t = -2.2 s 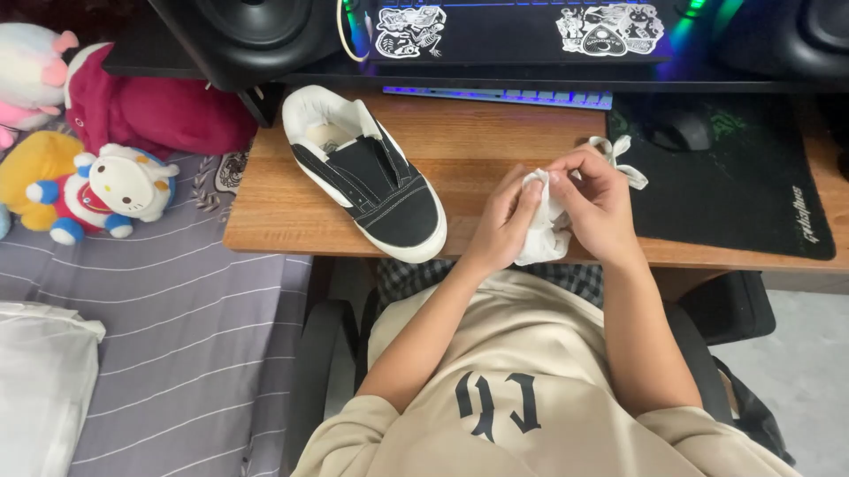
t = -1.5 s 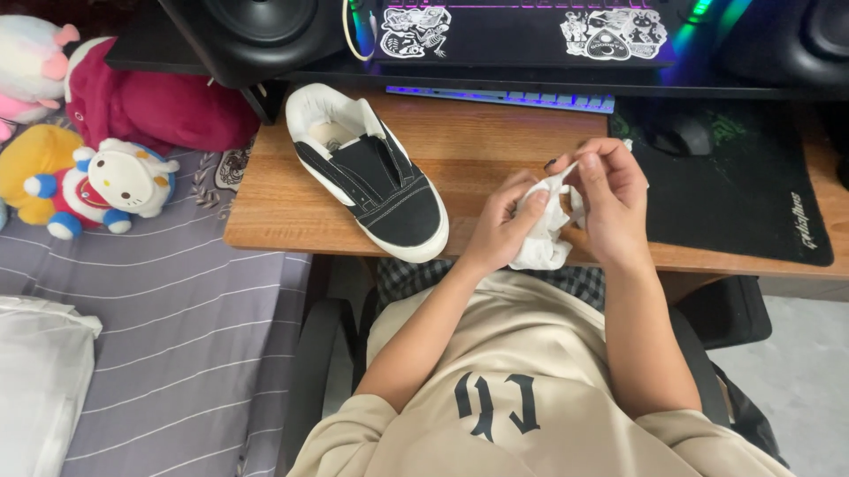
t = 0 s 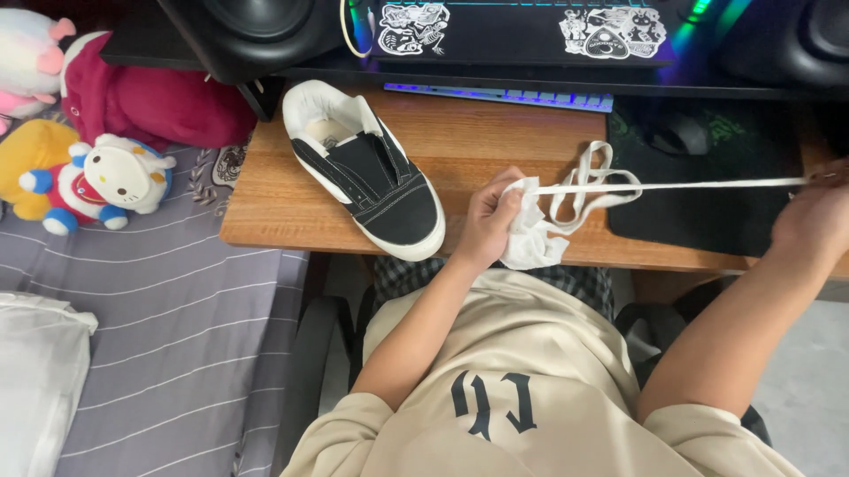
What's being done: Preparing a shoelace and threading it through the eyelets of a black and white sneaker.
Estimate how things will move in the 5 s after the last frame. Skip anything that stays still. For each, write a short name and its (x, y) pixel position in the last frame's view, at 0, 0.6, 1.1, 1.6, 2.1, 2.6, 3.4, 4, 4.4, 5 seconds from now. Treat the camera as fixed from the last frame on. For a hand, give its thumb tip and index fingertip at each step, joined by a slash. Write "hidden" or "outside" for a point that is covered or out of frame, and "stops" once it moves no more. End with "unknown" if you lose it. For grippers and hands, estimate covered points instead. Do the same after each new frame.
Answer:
white shoelace: (594, 187) (633, 187) (590, 195) (631, 163) (650, 188) (683, 179) (673, 172) (696, 180) (681, 172) (690, 176)
crumpled white wipe: (531, 231) (538, 230) (537, 228) (541, 227) (541, 227) (546, 236) stops
left hand: (521, 188)/(510, 219) (536, 189)/(538, 209) (530, 190)/(525, 215) (529, 192)/(522, 216) (533, 188)/(526, 212) (547, 198)/(540, 222) (546, 202)/(537, 223) (551, 203)/(544, 221) stops
right hand: outside (543, 184)/(539, 194) (580, 150)/(586, 177) (777, 85)/(759, 128) (744, 146)/(760, 138) (552, 195)/(564, 207) (777, 114)/(775, 141) (560, 191)/(560, 200) (626, 152)/(664, 188) (754, 117)/(754, 157)

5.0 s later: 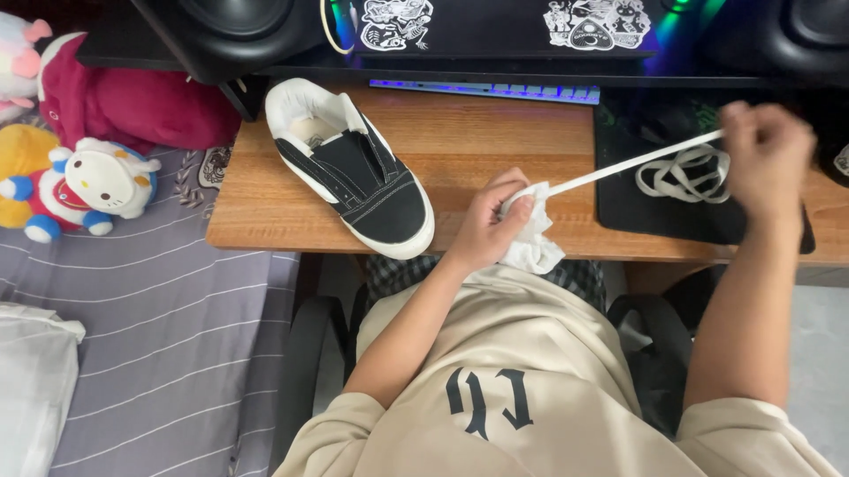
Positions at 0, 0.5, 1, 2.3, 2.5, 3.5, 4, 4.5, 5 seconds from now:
black and white sneaker: (350, 168) (350, 168) (350, 168) (350, 168) (350, 168) (350, 168) (357, 171) (380, 183) (382, 183)
white shoelace: (670, 167) (688, 172) (647, 170) (500, 161) (494, 168) (494, 168) (475, 178) (497, 179) (463, 192)
crumpled white wipe: (531, 233) (541, 233) (543, 236) (541, 190) (531, 184) (744, 150) (716, 184) stops
left hand: (532, 196)/(529, 216) (532, 199)/(528, 218) (538, 203)/(531, 226) (461, 186)/(462, 169) (459, 182)/(459, 166) (357, 167)/(344, 163) (387, 180)/(366, 192) (412, 186)/(397, 191) (416, 184)/(408, 182)
right hand: (736, 106)/(736, 146) (550, 194)/(535, 181) (631, 138)/(651, 175) (480, 211)/(475, 165) (514, 227)/(504, 139) (729, 162)/(780, 147) (489, 202)/(494, 192) (660, 89)/(650, 79) (452, 175)/(454, 173)

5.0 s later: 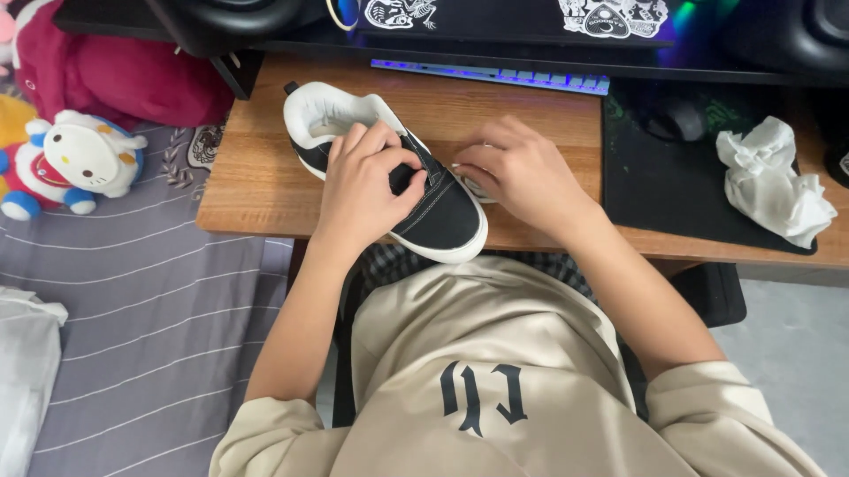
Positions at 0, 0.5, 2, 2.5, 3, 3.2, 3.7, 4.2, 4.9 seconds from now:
white shoelace: (475, 186) (530, 161) (499, 175) (547, 138) (508, 164) (524, 147) (531, 155) stops
left hand: (422, 174)/(413, 172) (426, 177)/(416, 174) (407, 166)/(399, 175) (396, 166)/(392, 172) (414, 217)/(399, 199) (417, 216)/(409, 202) (416, 227)/(411, 198) (412, 227)/(409, 209) (439, 212)/(413, 206)
right hand: (460, 167)/(461, 164) (449, 160)/(455, 169) (517, 154)/(515, 158) (697, 30)/(653, 35) (512, 142)/(499, 136) (470, 180)/(456, 185) (446, 217)/(450, 201) (434, 217)/(434, 191) (435, 192)/(428, 193)

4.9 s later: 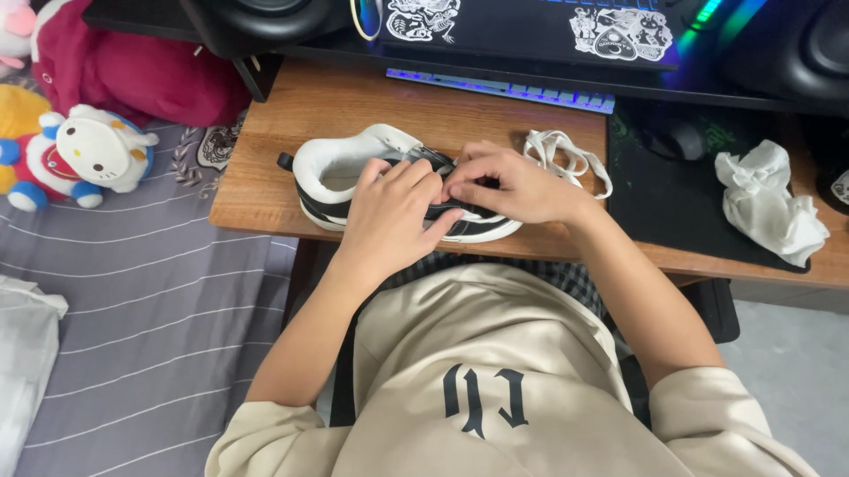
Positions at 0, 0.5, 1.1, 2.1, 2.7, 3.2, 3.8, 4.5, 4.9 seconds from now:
white shoelace: (560, 159) (550, 144) (482, 207) (558, 162) (563, 162) (562, 163) (532, 173) stops
left hand: (455, 215)/(431, 209) (452, 222)/(423, 211) (452, 188)/(424, 196) (445, 168)/(430, 180) (448, 168)/(434, 177) (428, 149)/(422, 165) (385, 125)/(388, 149) (407, 132)/(428, 132) (376, 120)/(398, 133)
right hand: (452, 195)/(445, 197) (455, 203)/(438, 206) (447, 172)/(449, 172) (446, 177)/(452, 170) (446, 180)/(448, 175) (429, 228)/(447, 135) (407, 194)/(407, 149) (410, 184)/(418, 151) (417, 215)/(440, 149)

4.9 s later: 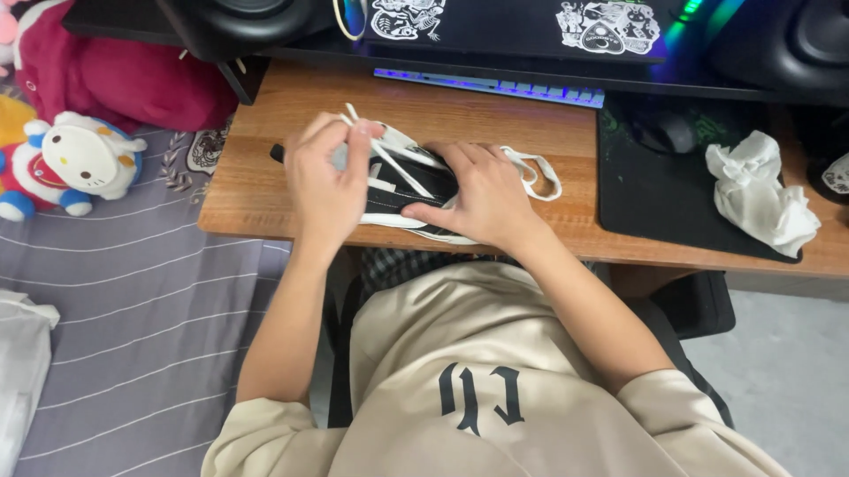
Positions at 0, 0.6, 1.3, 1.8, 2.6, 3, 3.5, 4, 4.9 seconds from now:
white shoelace: (521, 172) (453, 186) (544, 184) (559, 186) (560, 184) (546, 177) (540, 174) (522, 175) (531, 177)
left hand: (358, 121)/(382, 133) (291, 95)/(319, 106) (293, 100)/(319, 115) (290, 97)/(315, 116) (286, 98)/(312, 114) (242, 97)/(272, 102) (155, 78)/(200, 79) (183, 84)/(220, 69) (340, 115)/(341, 106)
right hand: (404, 216)/(426, 148) (471, 191)/(473, 171) (783, 50)/(784, 51) (750, 111)/(765, 111) (375, 216)/(404, 121) (389, 216)/(412, 144) (364, 208)/(377, 120) (335, 134)/(346, 157) (347, 167)/(347, 125)

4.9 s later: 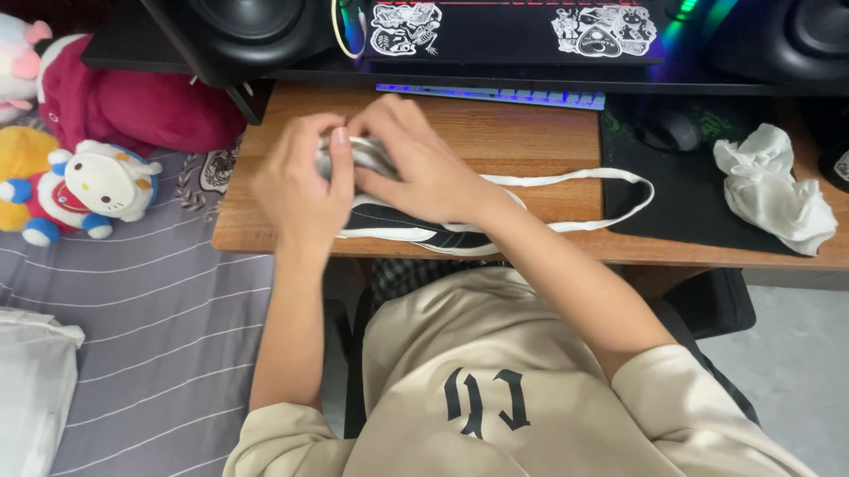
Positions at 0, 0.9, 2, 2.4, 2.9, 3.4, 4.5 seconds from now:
black and white sneaker: (411, 203) (438, 207) (437, 205) (438, 205) (443, 204) stops
white shoelace: (531, 183) (387, 184) (423, 195) (425, 197) (394, 187) (395, 186) (439, 186)
left hand: (341, 132)/(341, 123) (283, 144)/(271, 179) (405, 182)/(405, 185) (409, 180)/(384, 209) (351, 162)/(341, 191) (312, 145)/(306, 183) (367, 148)/(344, 182)
right hand: (350, 181)/(348, 141) (439, 256)/(444, 163) (435, 257)/(437, 157) (464, 257)/(455, 161) (469, 256)/(457, 162) (517, 190)/(508, 177) (588, 148)/(597, 123)

